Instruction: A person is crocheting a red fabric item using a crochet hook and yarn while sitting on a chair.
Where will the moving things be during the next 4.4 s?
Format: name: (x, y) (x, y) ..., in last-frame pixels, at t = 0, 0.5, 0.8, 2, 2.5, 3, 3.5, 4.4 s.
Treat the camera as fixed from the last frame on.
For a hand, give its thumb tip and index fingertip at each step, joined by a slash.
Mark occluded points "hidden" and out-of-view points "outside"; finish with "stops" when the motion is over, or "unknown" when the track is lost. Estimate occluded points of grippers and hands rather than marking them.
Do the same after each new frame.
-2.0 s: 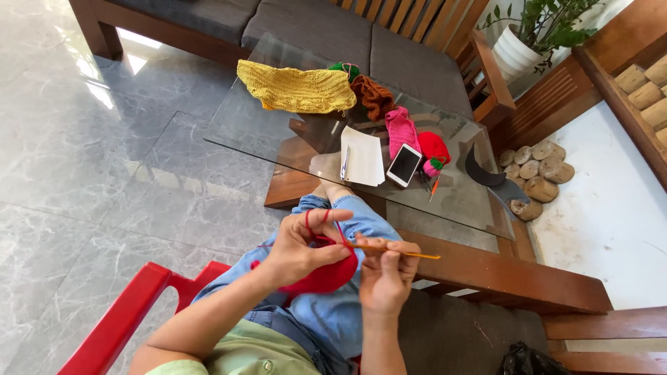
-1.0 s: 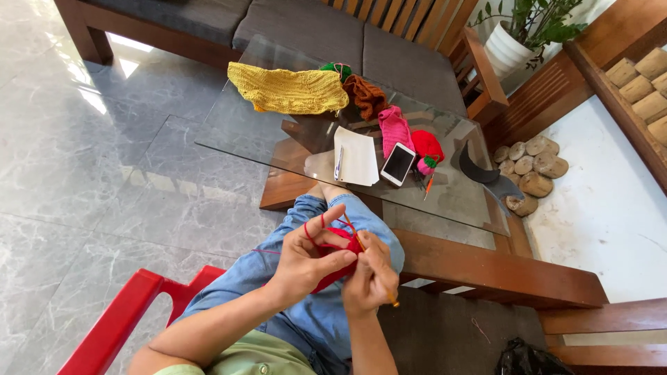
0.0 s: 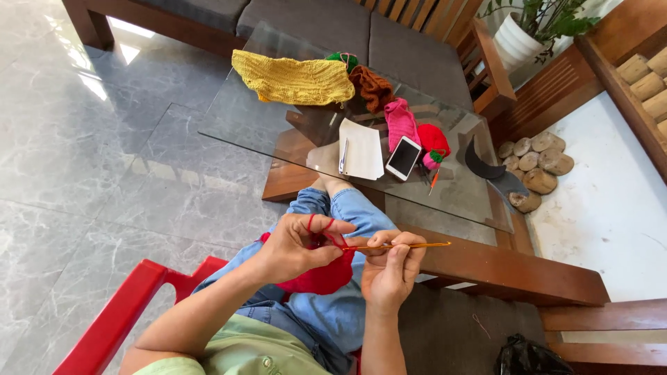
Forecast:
orange-gold crochet hook: (396, 246) (364, 285) (355, 282) (384, 296) (402, 277) (389, 258) (380, 261) (393, 270)
left hand: (340, 251)/(352, 230) (343, 234)/(342, 212) (343, 236)/(340, 200) (343, 245)/(338, 234) (345, 248)/(344, 209) (359, 256)/(357, 199) (348, 254)/(345, 194) (339, 244)/(331, 180)
right hand: (402, 247)/(395, 244) (357, 273)/(360, 270) (348, 272)/(353, 266) (375, 292)/(362, 283) (399, 270)/(396, 272) (391, 260)/(390, 256) (377, 259)/(379, 260) (385, 266)/(387, 261)

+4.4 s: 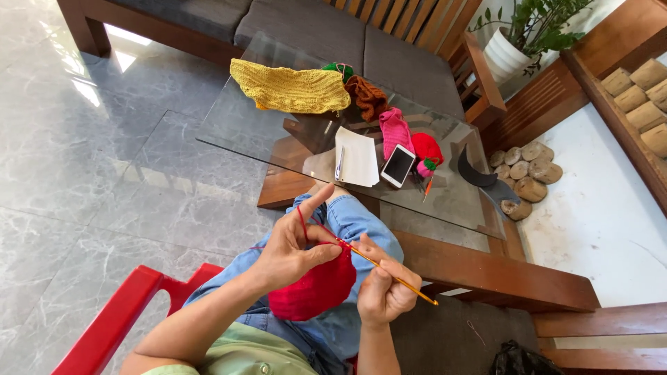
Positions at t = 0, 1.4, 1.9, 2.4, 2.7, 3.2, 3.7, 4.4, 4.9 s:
red crocheted fabric: (316, 286) (325, 281) (332, 279) (325, 287) (329, 278) (317, 283) (319, 271) (297, 291) (316, 269)
orange-gold crochet hook: (391, 273) (390, 269) (383, 261) (370, 255) (361, 255) (381, 268) (389, 263) (394, 277) (386, 246)
left hand: (339, 247)/(330, 185) (347, 251)/(343, 199) (354, 254)/(356, 201) (354, 255)/(349, 198) (348, 249)/(340, 191) (340, 245)/(339, 191) (332, 240)/(337, 192) (327, 251)/(343, 221) (334, 248)/(345, 210)
right hand: (383, 269)/(385, 264) (380, 264)/(386, 264) (380, 264)/(383, 261) (365, 257)/(365, 253) (355, 251)/(355, 250) (372, 262)/(371, 263) (384, 262)/(388, 261) (388, 277)/(387, 278) (389, 248)/(386, 245)

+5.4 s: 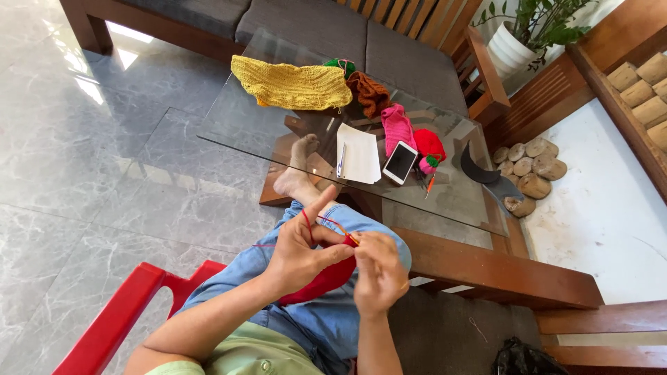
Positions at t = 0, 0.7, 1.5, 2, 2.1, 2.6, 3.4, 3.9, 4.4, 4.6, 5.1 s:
red crocheted fabric: (326, 279) (307, 288) (323, 269) (324, 271) (312, 277) (298, 249) (316, 240) (314, 238) (304, 237) (294, 251) (299, 265)
orange-gold crochet hook: (367, 252) (399, 258) (372, 239) (384, 254) (390, 258) (363, 185) (375, 185) (376, 188) (338, 212) (317, 245) (331, 248)
left hand: (351, 249)/(333, 188) (336, 254)/(351, 202) (350, 237)/(346, 198) (349, 246)/(374, 206) (353, 257)/(392, 218) (347, 198)/(368, 177) (299, 174)/(308, 172) (290, 181)/(295, 168) (305, 210)/(327, 165) (297, 237)/(318, 232) (260, 208)/(290, 194)
right hand: (360, 249)/(360, 245) (397, 258)/(399, 257) (378, 243)/(379, 240) (374, 253)/(381, 251) (381, 261)/(388, 258) (362, 191)/(367, 185) (374, 186)/(377, 183) (377, 190)/(380, 187) (330, 212)/(333, 217) (315, 251)/(315, 242) (329, 251)/(329, 250)

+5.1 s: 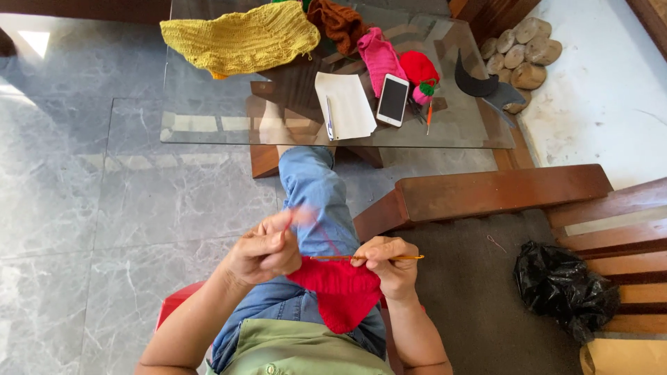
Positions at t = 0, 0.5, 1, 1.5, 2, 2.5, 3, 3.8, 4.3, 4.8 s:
red crocheted fabric: (342, 289) (338, 274) (326, 278) (309, 256) (309, 248) (325, 254) (331, 229) (362, 200) (374, 220) (365, 226)
orange-gold crochet hook: (367, 257) (367, 244) (322, 207) (309, 197) (299, 192) (296, 189) (340, 206) (401, 184) (413, 175) (402, 184)
left hand: (282, 240)/(310, 214) (286, 216)/(297, 233) (304, 187)/(315, 181) (290, 177)/(299, 182) (275, 175)/(286, 180) (270, 185)/(283, 187) (303, 198)/(318, 185) (376, 203)/(350, 128) (383, 184)/(347, 127) (382, 188)/(359, 131)
right hand: (366, 261)/(366, 259) (354, 243)/(356, 239) (313, 210)/(314, 207) (375, 113)/(379, 95) (366, 111)/(366, 93) (310, 197)/(303, 189) (338, 208)/(334, 201) (401, 187)/(401, 181) (411, 174)/(404, 174) (401, 182)/(386, 181)

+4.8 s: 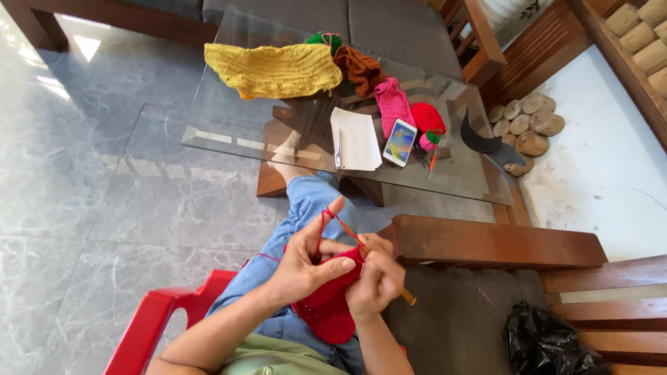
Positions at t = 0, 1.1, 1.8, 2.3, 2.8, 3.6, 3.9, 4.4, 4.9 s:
red crocheted fabric: (329, 298) (294, 289) (309, 288) (303, 291) (312, 281) (313, 290) (307, 292) (295, 284) (315, 289)
orange-gold crochet hook: (373, 257) (366, 248) (343, 267) (372, 253) (363, 241) (363, 254) (366, 248) (349, 279) (345, 272)
left hand: (350, 262)/(338, 201) (315, 265)/(328, 214) (323, 258)/(325, 214) (318, 257)/(326, 224) (316, 253)/(324, 225) (320, 264)/(329, 224) (321, 268)/(335, 239) (328, 255)/(328, 219) (334, 260)/(332, 214)
right hand: (372, 256)/(359, 251) (362, 248)/(355, 250) (339, 266)/(337, 262) (372, 252)/(363, 253) (367, 240)/(358, 240) (356, 254)/(360, 254) (366, 249)/(362, 248) (340, 275)/(346, 271) (338, 272)/(344, 268)

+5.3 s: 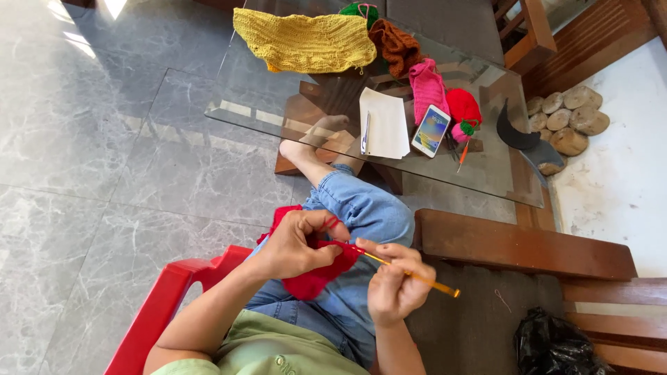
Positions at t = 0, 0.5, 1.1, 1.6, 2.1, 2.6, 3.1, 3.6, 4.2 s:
red crocheted fabric: (315, 273) (338, 282) stops
orange-gold crochet hook: (404, 271) (394, 257) (392, 258) (383, 256) (414, 266) (407, 247) (417, 259) (412, 245) (411, 249)
left hand: (342, 247)/(344, 246) (350, 250)/(346, 183) (366, 249)/(352, 191) (356, 263)/(352, 195) (352, 256)/(366, 203) (346, 253)/(367, 209) (364, 250)/(363, 201) (358, 248)/(360, 200) (352, 247)/(359, 201)
right hand: (390, 264)/(395, 267) (387, 253)/(392, 256) (382, 251)/(377, 248) (378, 256)/(376, 254) (406, 263)/(404, 260) (409, 247)/(400, 246) (414, 253)/(415, 253) (407, 242)/(404, 243) (407, 247)/(407, 245)

